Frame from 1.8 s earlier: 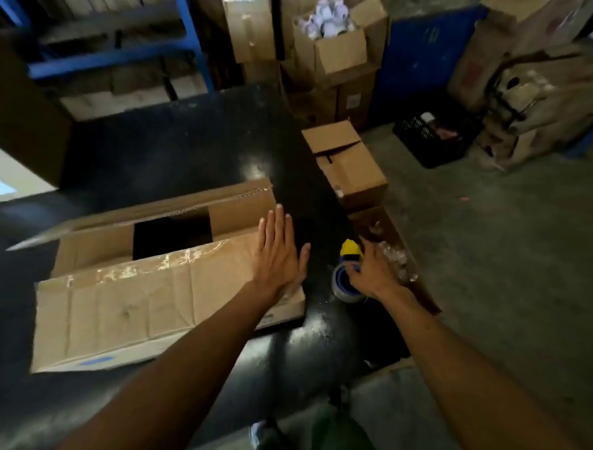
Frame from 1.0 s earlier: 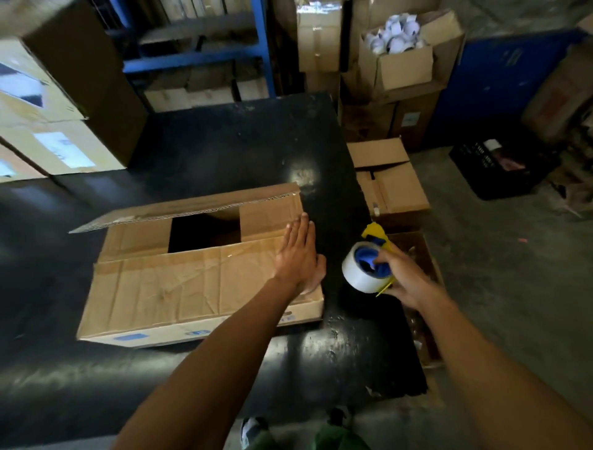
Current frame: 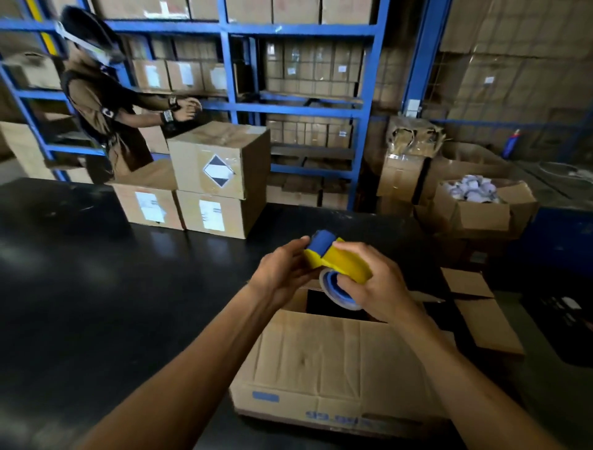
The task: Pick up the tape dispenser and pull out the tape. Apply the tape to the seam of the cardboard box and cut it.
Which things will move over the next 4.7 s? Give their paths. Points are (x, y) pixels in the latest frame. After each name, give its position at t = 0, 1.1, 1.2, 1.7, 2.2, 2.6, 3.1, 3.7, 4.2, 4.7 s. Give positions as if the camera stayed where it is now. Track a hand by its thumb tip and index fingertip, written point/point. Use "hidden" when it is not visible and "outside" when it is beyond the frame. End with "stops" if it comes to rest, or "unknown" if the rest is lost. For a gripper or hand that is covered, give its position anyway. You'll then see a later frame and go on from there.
yellow and blue tape dispenser: (338, 269) (325, 292) (324, 296) (319, 310) (306, 310) (305, 312) (303, 314) stops
left hand: (308, 238)/(313, 245) (261, 283)/(262, 280) (263, 286)/(264, 284) (255, 298)/(259, 296) (240, 311)/(245, 307) (237, 315)/(245, 310) (237, 317)/(243, 314) (241, 316)/(218, 312) (255, 309)/(247, 282) (270, 304)/(254, 288)
right hand: (340, 278)/(338, 244) (319, 295)/(315, 274) (318, 297)/(315, 276) (314, 316)/(307, 293) (306, 320)/(295, 297) (304, 320)/(293, 299) (302, 321)/(293, 301) (299, 323)/(289, 304) stops

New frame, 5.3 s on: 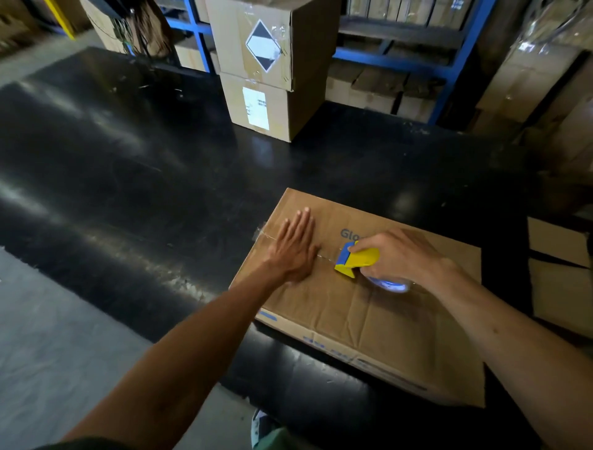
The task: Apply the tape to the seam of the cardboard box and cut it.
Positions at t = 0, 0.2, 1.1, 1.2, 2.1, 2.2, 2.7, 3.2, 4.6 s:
yellow and blue tape dispenser: (365, 264) (364, 264) (422, 287) (423, 287) (489, 309) (491, 310) (522, 333) (543, 309) (389, 251)
Glodway cardboard box: (366, 292) (365, 292) (369, 297) (370, 298) (377, 299) (381, 300) (381, 300) (381, 300) (338, 279)
left hand: (318, 240)/(308, 214) (336, 246)/(317, 222) (383, 275)/(369, 244) (383, 275)/(369, 244) (439, 306)/(437, 276) (439, 307)/(437, 276) (441, 306)/(438, 275) (425, 292)/(412, 258) (343, 258)/(312, 233)
right hand: (363, 270)/(351, 246) (360, 270)/(347, 248) (417, 295)/(399, 268) (417, 295)/(401, 269) (480, 318)/(462, 285) (483, 319)/(465, 286) (516, 350)/(496, 317) (542, 318)/(523, 301) (379, 246)/(392, 222)

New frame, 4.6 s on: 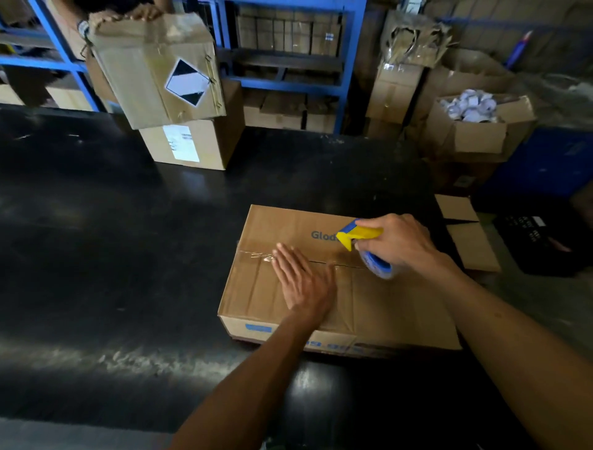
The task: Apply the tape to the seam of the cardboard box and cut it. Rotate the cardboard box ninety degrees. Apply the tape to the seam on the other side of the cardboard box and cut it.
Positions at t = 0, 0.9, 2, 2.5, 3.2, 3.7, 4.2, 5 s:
yellow and blue tape dispenser: (365, 243) (451, 237) (433, 271) (422, 286) (419, 268) (446, 319) (421, 325) (414, 326)
Glodway cardboard box: (334, 280) (347, 275) (378, 264) (373, 262) stops
left hand: (327, 262)/(288, 248) (452, 296)/(383, 256) (387, 316)/(380, 271) (394, 320)/(389, 278) (376, 247)/(378, 247) (321, 292)/(318, 286) (319, 321)/(305, 310) (319, 321)/(288, 302)
right hand: (357, 241)/(359, 219) (442, 229)/(443, 205) (425, 264)/(420, 238) (414, 283)/(413, 252) (413, 287)/(418, 239) (445, 335)/(431, 292) (428, 354)/(406, 319) (415, 347)/(393, 314)

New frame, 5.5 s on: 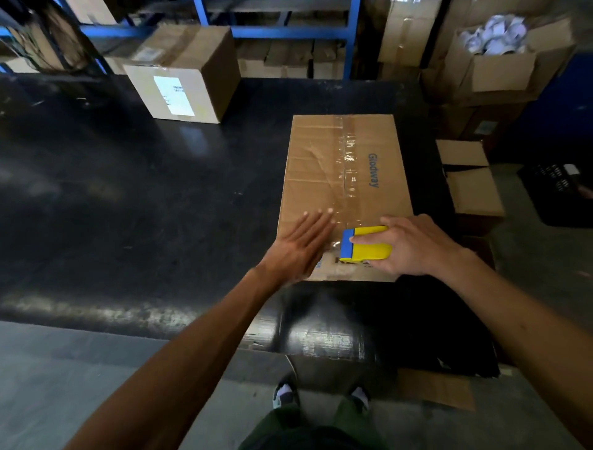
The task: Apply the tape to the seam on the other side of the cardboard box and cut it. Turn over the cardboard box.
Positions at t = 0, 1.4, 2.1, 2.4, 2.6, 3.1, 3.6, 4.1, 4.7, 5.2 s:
yellow and blue tape dispenser: (368, 245) (423, 251) (462, 249) (455, 251) (458, 252) (444, 254) (444, 249) (462, 215) (397, 194) (411, 203)
Glodway cardboard box: (345, 195) (345, 195) (345, 195) (345, 195) (345, 195) (345, 195) (345, 195) (345, 194) (348, 211) (329, 209)
left hand: (322, 247)/(330, 219) (340, 260)/(350, 225) (371, 255)/(374, 225) (383, 260)/(384, 226) (407, 258)/(410, 228) (406, 255)/(407, 224) (422, 257)/(423, 229) (415, 222)/(377, 202) (337, 263)/(315, 200) (289, 246)/(301, 197)
right hand: (366, 259)/(349, 235) (425, 270)/(402, 244) (467, 274)/(444, 240) (466, 278)/(445, 247) (464, 277)/(444, 245) (454, 281)/(438, 253) (450, 276)/(437, 246) (455, 230)/(454, 201) (389, 185)/(396, 164) (401, 191)/(416, 174)

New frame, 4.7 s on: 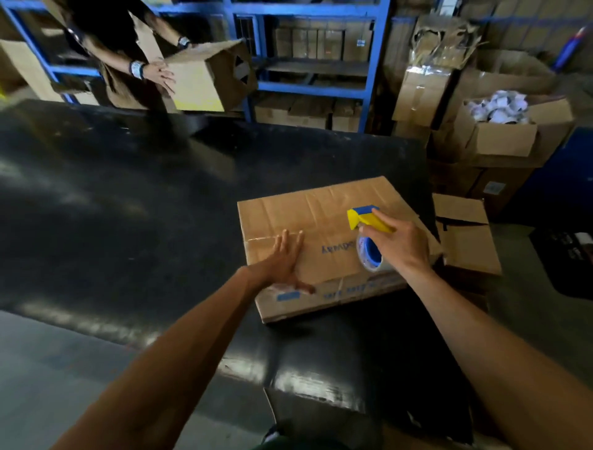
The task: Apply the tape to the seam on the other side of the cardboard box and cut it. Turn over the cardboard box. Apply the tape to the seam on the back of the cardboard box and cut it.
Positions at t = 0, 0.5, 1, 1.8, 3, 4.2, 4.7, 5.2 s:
yellow and blue tape dispenser: (370, 235) (380, 244) (411, 271) (441, 264) (391, 242) (345, 266) (341, 281) (321, 278)
Glodway cardboard box: (329, 247) (314, 243) (304, 242) (308, 238) (337, 238) stops
left hand: (311, 294)/(300, 234) (272, 273)/(289, 229) (344, 285)/(351, 252) (397, 293)/(367, 255) (337, 290)/(340, 259) (287, 240)/(286, 235) (282, 272)/(277, 265) (267, 271)/(257, 264)
right hand: (361, 226)/(371, 209) (371, 232)/(388, 219) (402, 253)/(426, 241) (439, 247)/(452, 234) (380, 228)/(389, 213) (338, 282)/(339, 243) (345, 310)/(330, 281) (318, 293)/(305, 267)

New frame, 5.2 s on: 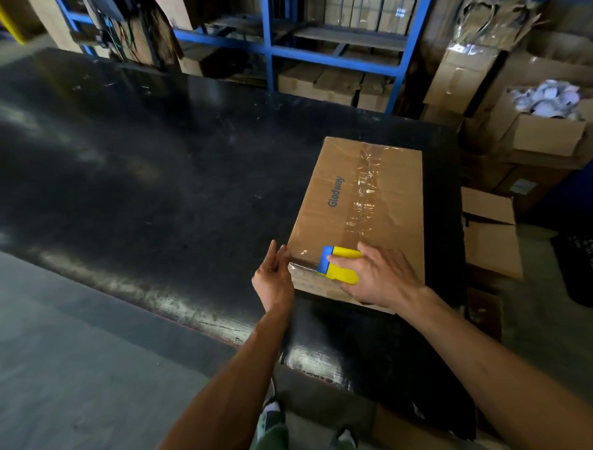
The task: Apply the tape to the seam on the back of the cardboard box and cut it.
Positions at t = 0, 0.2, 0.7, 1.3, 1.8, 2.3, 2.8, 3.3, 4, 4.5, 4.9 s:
yellow and blue tape dispenser: (344, 265) (343, 265) (342, 264) (339, 266) (386, 276) (387, 274) (428, 282) (441, 287) (454, 295) (444, 300) (472, 286)
left hand: (288, 252)/(277, 244) (289, 254)/(279, 241) (297, 263)/(292, 230) (294, 263)/(304, 243) (296, 263)/(306, 242) (345, 273)/(357, 251) (345, 273)/(356, 250) (389, 287)/(400, 259) (389, 286)/(397, 259) (393, 287)/(399, 260) (427, 296)/(420, 273)
right hand: (339, 280)/(328, 252) (339, 281)/(328, 252) (336, 282)/(328, 253) (334, 287)/(328, 257) (384, 295)/(370, 265) (385, 286)/(372, 259) (433, 311)/(415, 279) (450, 320)/(433, 288) (464, 332)/(448, 296) (445, 320)/(430, 292) (466, 302)/(460, 268)

